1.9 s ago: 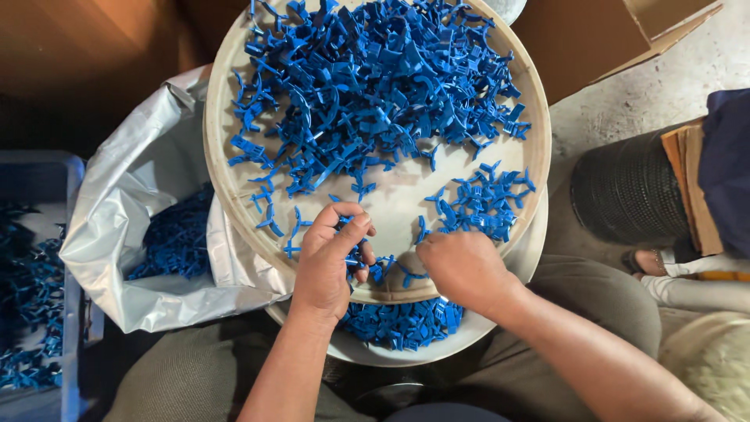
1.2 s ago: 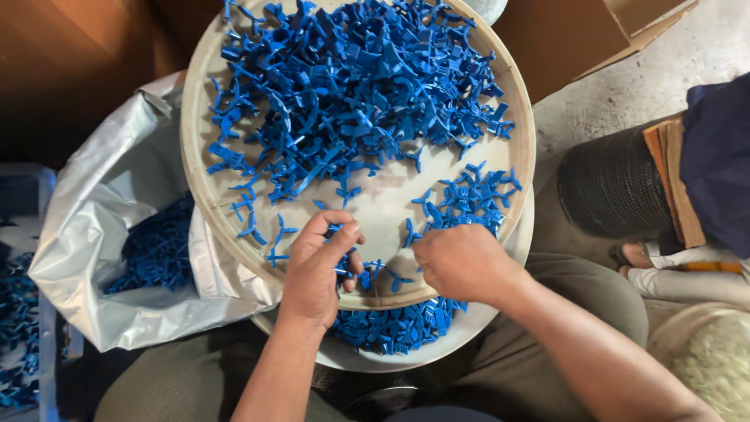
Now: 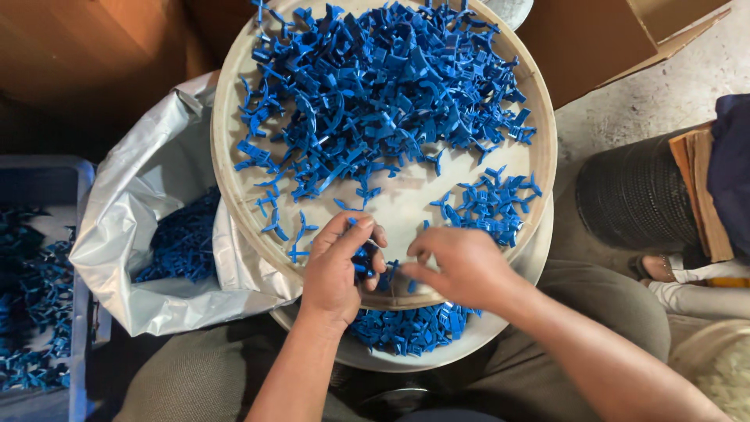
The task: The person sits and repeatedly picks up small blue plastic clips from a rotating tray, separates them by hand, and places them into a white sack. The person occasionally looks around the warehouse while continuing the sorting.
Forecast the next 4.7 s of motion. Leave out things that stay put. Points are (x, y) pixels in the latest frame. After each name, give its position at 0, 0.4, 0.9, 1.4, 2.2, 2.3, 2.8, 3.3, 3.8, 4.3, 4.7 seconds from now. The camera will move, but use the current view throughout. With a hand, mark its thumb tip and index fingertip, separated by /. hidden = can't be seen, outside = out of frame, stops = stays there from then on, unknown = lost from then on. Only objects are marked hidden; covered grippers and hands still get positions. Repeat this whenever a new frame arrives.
handful of small blue plastic pieces: (363, 258) (370, 256) (383, 264) (379, 248) (356, 250) (362, 264) hidden hidden hidden hidden hidden
left hand: (367, 222)/(374, 222) (402, 248)/(390, 260) (413, 263)/(410, 273) (406, 240)/(405, 246) (382, 235)/(383, 247) (365, 219)/(369, 235) (207, 201)/(176, 185) (340, 265)/(337, 242) (337, 254)/(342, 248) (368, 262)/(372, 245) (310, 193)/(325, 198)
right hand: (404, 273)/(414, 259) (434, 259)/(431, 251) (433, 252)/(430, 242) (413, 252)/(411, 246) (404, 263)/(399, 244) (422, 273)/(415, 257) (463, 212)/(466, 204) (400, 270)/(392, 245) (419, 250)/(419, 238) (404, 261)/(402, 250) (366, 230)/(366, 209)

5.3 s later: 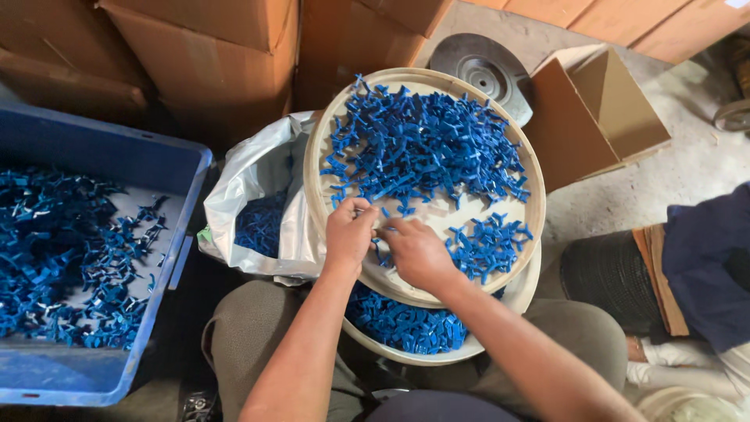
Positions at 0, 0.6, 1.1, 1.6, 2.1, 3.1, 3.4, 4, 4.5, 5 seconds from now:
handful of small blue plastic pieces: (361, 215) (427, 245) (398, 205) (346, 206) (404, 243) (357, 223) (366, 215) (383, 237) (412, 255) (412, 255)
left hand: (375, 206)/(372, 208) (435, 250)/(428, 259) (403, 213)/(400, 217) (350, 180)/(353, 185) (419, 238)/(412, 248) (358, 194)/(355, 193) (373, 197)/(368, 194) (406, 236)/(400, 231) (419, 263)/(408, 255) (419, 260)/(412, 257)
right hand: (390, 252)/(385, 244) (440, 258)/(437, 251) (431, 261)/(433, 252) (378, 246)/(383, 237) (415, 266)/(420, 259) (369, 233)/(363, 199) (410, 265)/(401, 247) (476, 240)/(476, 232) (443, 260)/(440, 248) (456, 253)/(457, 245)

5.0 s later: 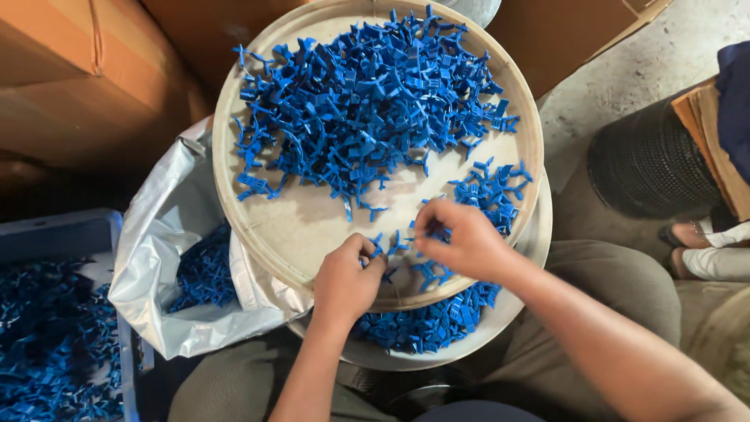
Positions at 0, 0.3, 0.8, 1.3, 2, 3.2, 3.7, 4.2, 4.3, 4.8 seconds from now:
handful of small blue plastic pieces: (373, 254) (356, 241) (345, 261) (353, 271) (203, 281) hidden hidden hidden hidden hidden
bunch of blue plastic clips: hidden hidden hidden hidden hidden (336, 239) (334, 255) (384, 250) (394, 241) (397, 231)
left hand: (382, 259)/(374, 256) (375, 243)/(372, 237) (351, 234)/(350, 240) (348, 234)/(367, 246) (171, 251)/(181, 244) (349, 239)/(338, 229) (301, 227)/(316, 226) (347, 239)/(360, 223) (378, 245)/(378, 229) (401, 224)/(395, 236)
right hand: (419, 244)/(417, 232) (409, 246)/(397, 242) (418, 248)/(425, 236) (401, 270)/(397, 257) (403, 250)/(396, 229) (451, 238)/(448, 206) (438, 238)/(424, 202) (410, 247)/(406, 225) (407, 250)/(408, 231) (417, 242)/(421, 231)

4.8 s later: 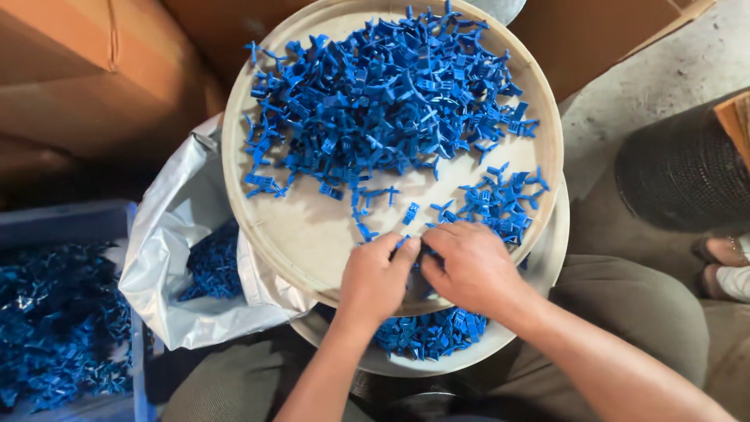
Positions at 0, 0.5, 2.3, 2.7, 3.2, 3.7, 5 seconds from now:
bunch of blue plastic clips: (404, 245) (374, 276) (366, 232) (395, 250) (404, 267) (416, 266) (372, 254)
left hand: (409, 238)/(403, 250) (347, 233)/(363, 241) (369, 239)/(374, 248) (396, 252)/(390, 267) (392, 267)/(398, 271) (414, 269)/(410, 293) (388, 264)/(374, 247)
right hand: (425, 258)/(429, 246) (409, 291)/(399, 274) (425, 260)/(415, 251) (420, 281)/(420, 269) (437, 250)/(435, 256) (441, 249)/(435, 259) (400, 230)/(403, 205)

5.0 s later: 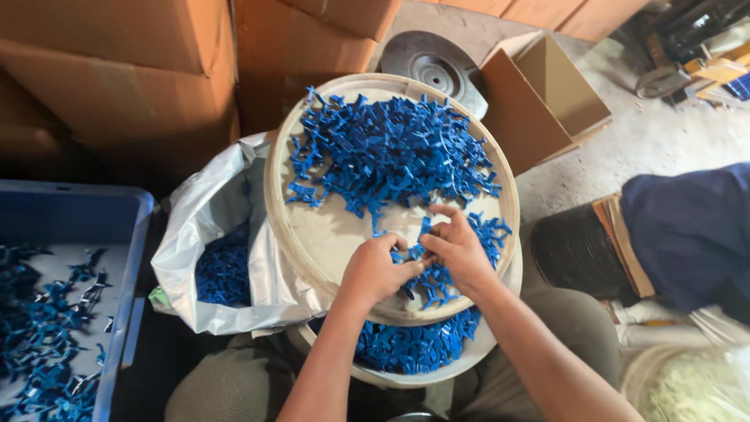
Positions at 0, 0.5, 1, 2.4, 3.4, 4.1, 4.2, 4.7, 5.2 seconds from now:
bunch of blue plastic clips: (400, 254) (358, 240) (338, 223) hidden (274, 239) (321, 239) (326, 231) (357, 315) (360, 309)
left hand: (415, 262)/(399, 250) (368, 216)/(367, 223) (358, 212)/(354, 213) (385, 237)/(388, 240) (262, 206)/(253, 200) (327, 210)/(322, 212) (348, 224)/(344, 226) (358, 283)/(356, 284) (363, 279)/(360, 272)
right hand: (423, 237)/(426, 219) (449, 241)/(442, 229) (383, 255)/(386, 238) (416, 269)/(422, 255) (278, 211)/(285, 163) (414, 286)/(413, 277) (429, 277)/(430, 268) (455, 271)/(455, 264) (409, 261)/(404, 252)

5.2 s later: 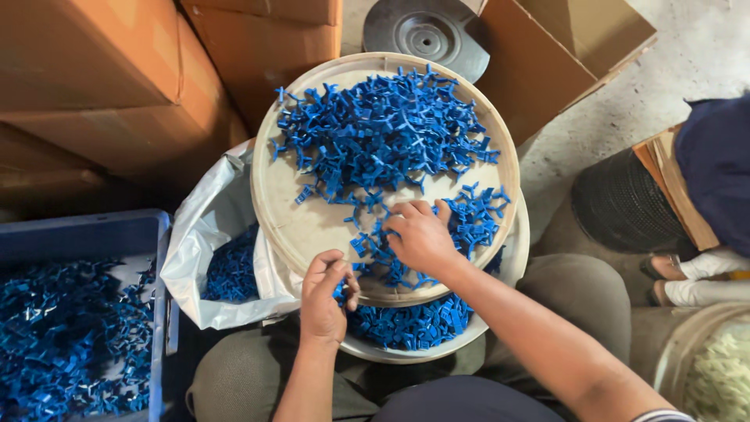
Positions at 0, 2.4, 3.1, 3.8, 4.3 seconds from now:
bunch of blue plastic clips: (341, 291) hidden (331, 280) (325, 273) (314, 263)
left hand: (340, 262)/(340, 254) (399, 233)/(400, 233) (323, 255)/(320, 259) (327, 255)/(323, 253) (323, 246)/(322, 248)
right hand: (393, 239)/(388, 230) (407, 276)/(407, 267) (394, 267)/(389, 251) (349, 243)/(348, 211) (373, 251)/(370, 246)

